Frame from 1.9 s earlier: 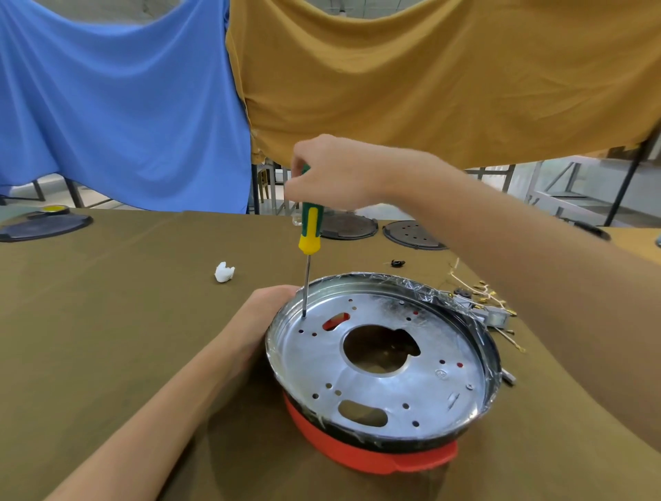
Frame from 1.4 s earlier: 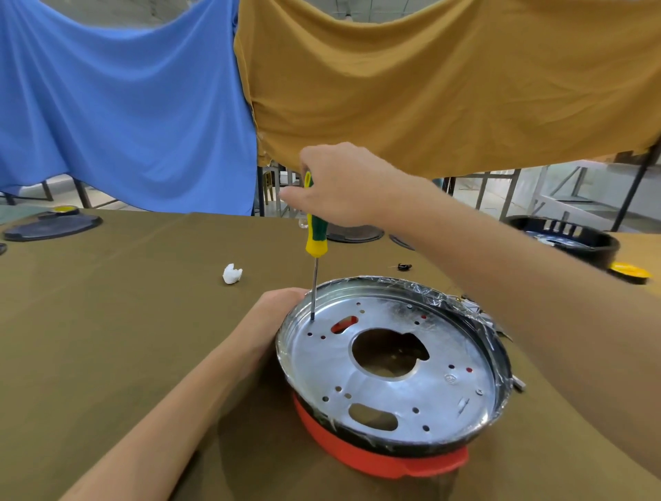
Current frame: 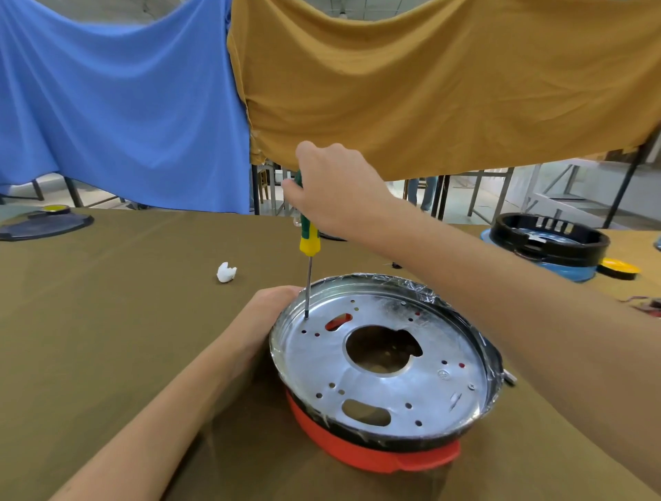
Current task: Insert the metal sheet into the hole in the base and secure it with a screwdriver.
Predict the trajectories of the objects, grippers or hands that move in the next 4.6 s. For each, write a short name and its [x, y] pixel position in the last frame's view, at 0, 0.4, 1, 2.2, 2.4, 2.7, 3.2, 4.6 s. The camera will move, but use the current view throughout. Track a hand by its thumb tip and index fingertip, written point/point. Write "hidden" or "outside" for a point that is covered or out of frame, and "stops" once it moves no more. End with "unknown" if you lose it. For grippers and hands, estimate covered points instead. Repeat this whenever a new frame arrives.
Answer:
round metal plate with red plastic base: hidden [386, 367] [368, 334] [351, 307] [352, 307] [353, 307] [327, 279] [368, 245]
green and yellow screwdriver: [310, 240] [307, 235] [392, 188] [442, 270] [443, 270] [444, 271] [444, 271] [458, 280]
right hand: [292, 171]/[312, 178] [275, 172]/[305, 169] [414, 145]/[428, 157] [413, 304]/[423, 295] [413, 302]/[422, 293] [415, 304]/[423, 295] [416, 269]/[413, 277] [419, 297]/[415, 275]

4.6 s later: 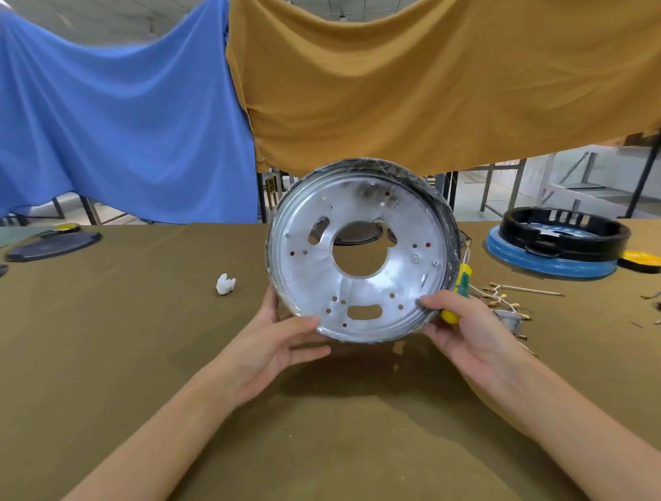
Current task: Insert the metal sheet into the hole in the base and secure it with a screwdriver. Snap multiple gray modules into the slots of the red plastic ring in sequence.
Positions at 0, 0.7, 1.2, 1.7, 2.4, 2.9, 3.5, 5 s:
round metal plate with red plastic base: [362, 251] [350, 245] [301, 251] [322, 256] [337, 235] [348, 227] [357, 228] [360, 241]
green and yellow screwdriver: [461, 284] [469, 273] [438, 297] [383, 360] stops
small silver screw: hidden hidden hidden hidden hidden [343, 304] [345, 310] [349, 320]
left hand: [323, 327]/[307, 275] [289, 294]/[297, 280] [254, 278]/[265, 274] [281, 284]/[291, 279] [305, 298]/[303, 273] [319, 315]/[300, 270] [326, 318]/[299, 266] [324, 312]/[311, 288]
right hand: [418, 304]/[415, 280] [439, 258]/[422, 259] [409, 306]/[427, 323] [482, 302]/[485, 313] [517, 264]/[515, 270] [348, 300]/[340, 305] [354, 306]/[348, 312] [354, 313]/[349, 322]

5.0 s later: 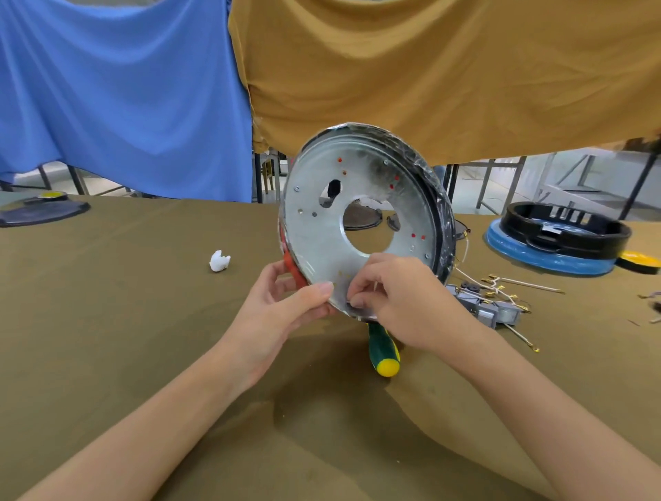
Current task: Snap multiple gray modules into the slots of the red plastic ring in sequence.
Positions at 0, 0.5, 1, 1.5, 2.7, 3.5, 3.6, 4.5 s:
round metal plate with red plastic base: [366, 220] [361, 211] [370, 215] [359, 212] [328, 202] [348, 188] [350, 188] [370, 206]
left hand: [324, 291]/[311, 267] [328, 287]/[308, 260] [338, 296]/[314, 255] [325, 289]/[310, 258] [294, 252]/[323, 250] [320, 283]/[319, 266] [321, 285]/[318, 265] [320, 285]/[325, 285]
right hand: [355, 295]/[349, 303] [358, 292]/[348, 296] [360, 295]/[352, 301] [352, 297]/[348, 304] [355, 286]/[338, 264] [353, 295]/[355, 291] [355, 298]/[359, 295] [354, 315]/[361, 310]

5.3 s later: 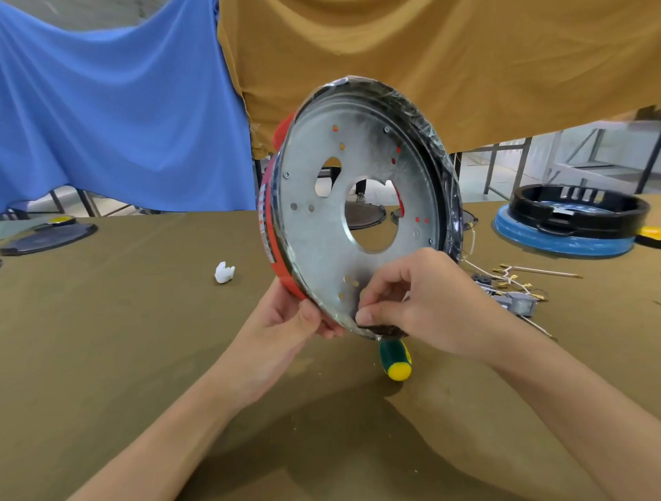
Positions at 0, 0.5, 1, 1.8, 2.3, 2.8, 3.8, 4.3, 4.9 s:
round metal plate with red plastic base: [359, 206] [356, 207] [357, 209] [309, 215] [279, 237] [331, 259] [451, 387] stops
green and yellow screwdriver: [395, 355] [395, 355] [395, 355] [384, 332] [496, 215] [450, 156] [377, 235] [379, 243] [375, 248]
small silver screw: [358, 315] [358, 302] [331, 284] [291, 259] hidden hidden [307, 340] [312, 348] [311, 357]
left hand: [323, 299]/[329, 287] [307, 282]/[328, 276] [303, 284]/[329, 278] [241, 240]/[306, 233] [236, 243]/[277, 253] [252, 254]/[293, 292] [331, 289]/[341, 324] stops
right hand: [353, 317]/[362, 317] [361, 300]/[364, 295] [347, 300]/[364, 301] [352, 358]/[381, 324] [519, 193]/[517, 200] [517, 83]/[516, 103] [388, 145]/[397, 168] [385, 156]/[394, 180] [378, 162]/[389, 184]

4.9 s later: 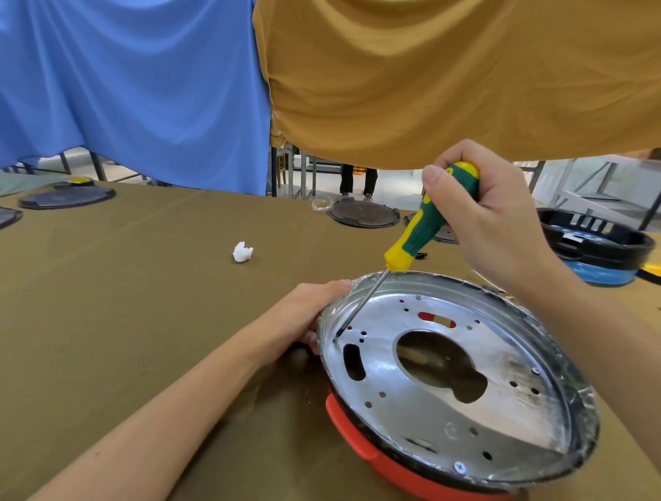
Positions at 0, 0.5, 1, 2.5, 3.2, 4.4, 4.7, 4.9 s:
round metal plate with red plastic base: [456, 384] [454, 383] [452, 384] [443, 384] stops
green and yellow screwdriver: [410, 245] [393, 241] [361, 234] [361, 239] [364, 242] [356, 235] stops
left hand: [358, 278]/[359, 312] [357, 282]/[362, 310] [365, 280]/[369, 306] [362, 278]/[369, 304] [358, 276]/[373, 310] [357, 277]/[368, 311] [355, 275]/[370, 310] [358, 272]/[365, 309]
right hand: [425, 167]/[429, 189] [397, 163]/[403, 180] [318, 159]/[380, 176] [345, 186]/[346, 182] [330, 169]/[377, 176] [332, 186]/[338, 166] [324, 172]/[343, 169] [328, 182]/[333, 167]

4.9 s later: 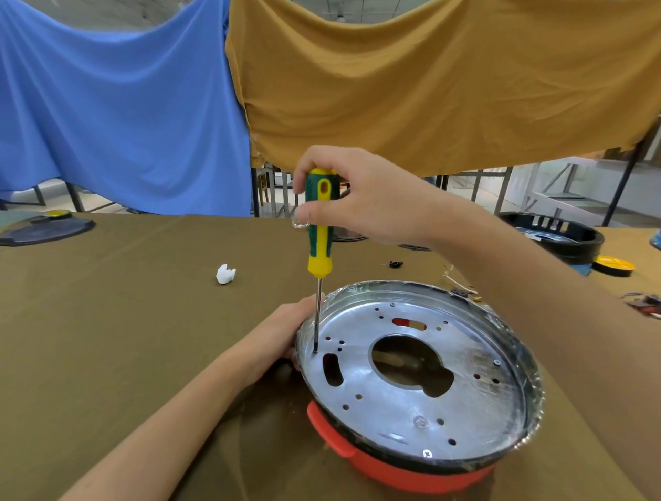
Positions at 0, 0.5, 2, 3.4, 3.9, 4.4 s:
round metal plate with red plastic base: [418, 382] [418, 382] [417, 382] [417, 384] [412, 383] [403, 375]
green and yellow screwdriver: [320, 254] [320, 255] [319, 257] [317, 257] [301, 254] [305, 237]
left hand: [332, 286]/[342, 320] [330, 289]/[345, 320] [328, 290]/[345, 320] [333, 293]/[343, 320] [333, 322]/[330, 334] [316, 321]/[306, 334]
right hand: [294, 208]/[299, 194] [303, 202]/[300, 195] [280, 189]/[318, 200] [282, 195]/[328, 209] [250, 188]/[310, 201] [277, 169]/[309, 186]

